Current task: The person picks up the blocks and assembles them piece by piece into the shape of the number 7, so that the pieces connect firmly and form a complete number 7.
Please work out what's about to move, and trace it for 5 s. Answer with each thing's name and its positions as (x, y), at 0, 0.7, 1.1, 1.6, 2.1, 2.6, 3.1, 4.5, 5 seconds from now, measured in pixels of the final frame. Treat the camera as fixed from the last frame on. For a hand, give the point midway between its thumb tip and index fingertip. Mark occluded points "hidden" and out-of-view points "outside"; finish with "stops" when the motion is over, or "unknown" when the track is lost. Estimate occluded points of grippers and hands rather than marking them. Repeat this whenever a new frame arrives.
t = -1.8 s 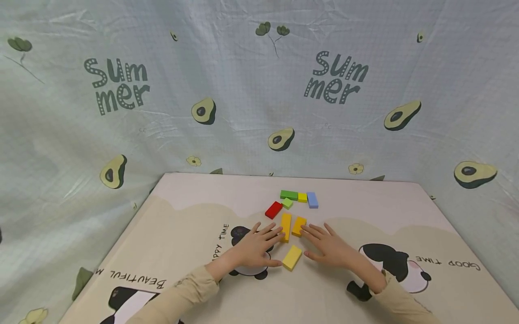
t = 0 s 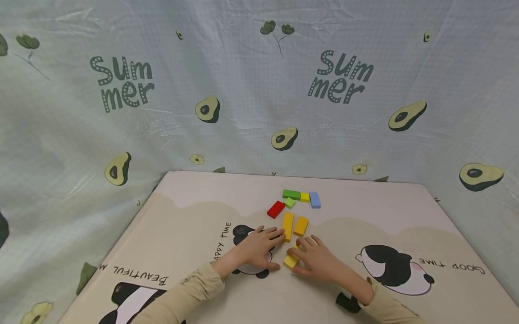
pale yellow block: (294, 257) (294, 258) (299, 261) (310, 264) (321, 270) (329, 273) (335, 275) (335, 279) (335, 279)
right hand: (286, 262) (287, 262) (292, 264) (302, 268) (314, 273) (323, 275) (328, 276) stops

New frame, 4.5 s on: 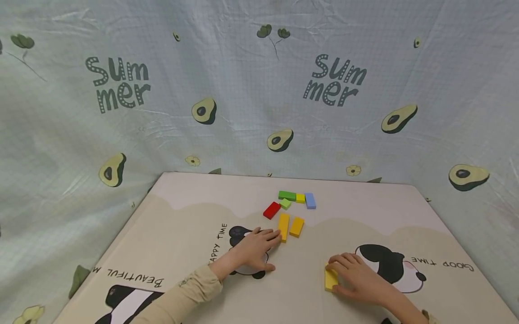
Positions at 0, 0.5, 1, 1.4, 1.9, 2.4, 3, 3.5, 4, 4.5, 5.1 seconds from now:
long orange-yellow block: (283, 227) (283, 227) (283, 227) (283, 227) (283, 227) (283, 227) (283, 227) (284, 228) (284, 230) (290, 233) (302, 237)
left hand: (275, 252) (276, 248) (278, 243) (282, 236) (283, 231) (282, 231) (281, 230) (283, 232) (283, 234) (288, 238) (300, 241)

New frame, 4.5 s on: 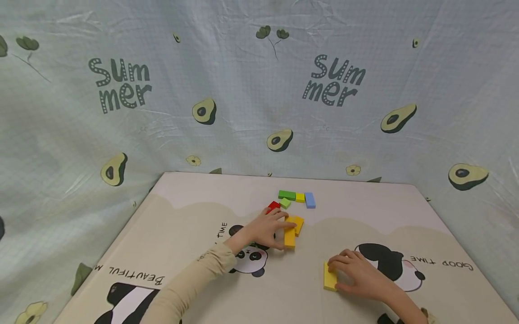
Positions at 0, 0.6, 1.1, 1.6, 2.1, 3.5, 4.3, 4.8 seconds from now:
long orange-yellow block: (289, 232) (301, 236) (313, 239) (320, 242) (324, 245) (329, 247) stops
left hand: (288, 237) (299, 240) (311, 244) (318, 247) (322, 251) (326, 254) (320, 274) (319, 277)
right hand: (327, 279) (328, 280) (329, 281) (329, 281) (328, 281) (330, 281) (332, 280) (333, 269)

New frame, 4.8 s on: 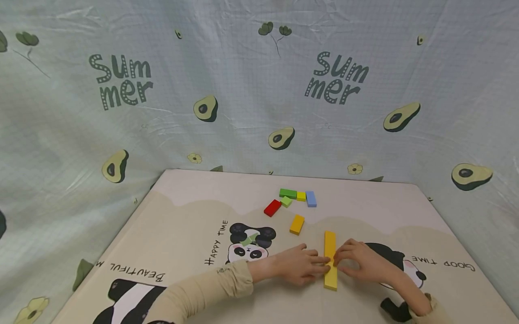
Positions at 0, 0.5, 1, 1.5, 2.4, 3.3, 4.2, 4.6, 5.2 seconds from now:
short orange-yellow block: (297, 224) (297, 224) (297, 224) (297, 224) (297, 225) (300, 226) (313, 220) (320, 215) (328, 215)
right hand: (333, 268) (330, 250) (318, 236) (308, 230) (292, 230) (293, 231) (306, 225) (314, 221) (321, 220)

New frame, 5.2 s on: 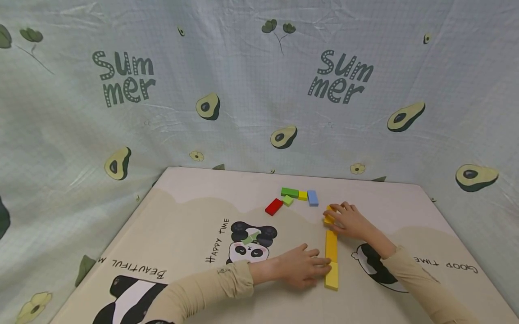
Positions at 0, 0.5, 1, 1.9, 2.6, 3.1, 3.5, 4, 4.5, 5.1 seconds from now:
right hand: (323, 220) (325, 221) (326, 222) (325, 222) (325, 224) (325, 223) (323, 219) (321, 210) (316, 203) (311, 196)

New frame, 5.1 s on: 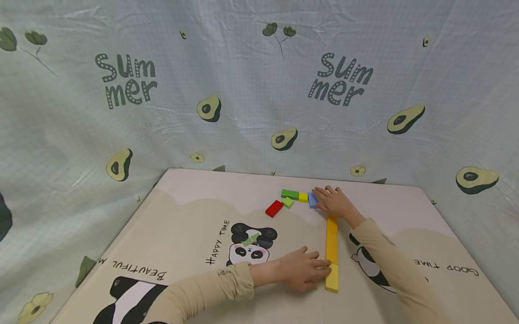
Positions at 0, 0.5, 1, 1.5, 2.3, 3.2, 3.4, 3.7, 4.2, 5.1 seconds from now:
light blue block: (313, 200) (313, 200) (313, 201) (314, 203) (315, 204) (321, 205) (325, 206) (329, 205) (332, 206) (333, 209)
right hand: (311, 198) (311, 200) (309, 201) (309, 204) (308, 205) (315, 206) (319, 206) (322, 205) (326, 207) (328, 207)

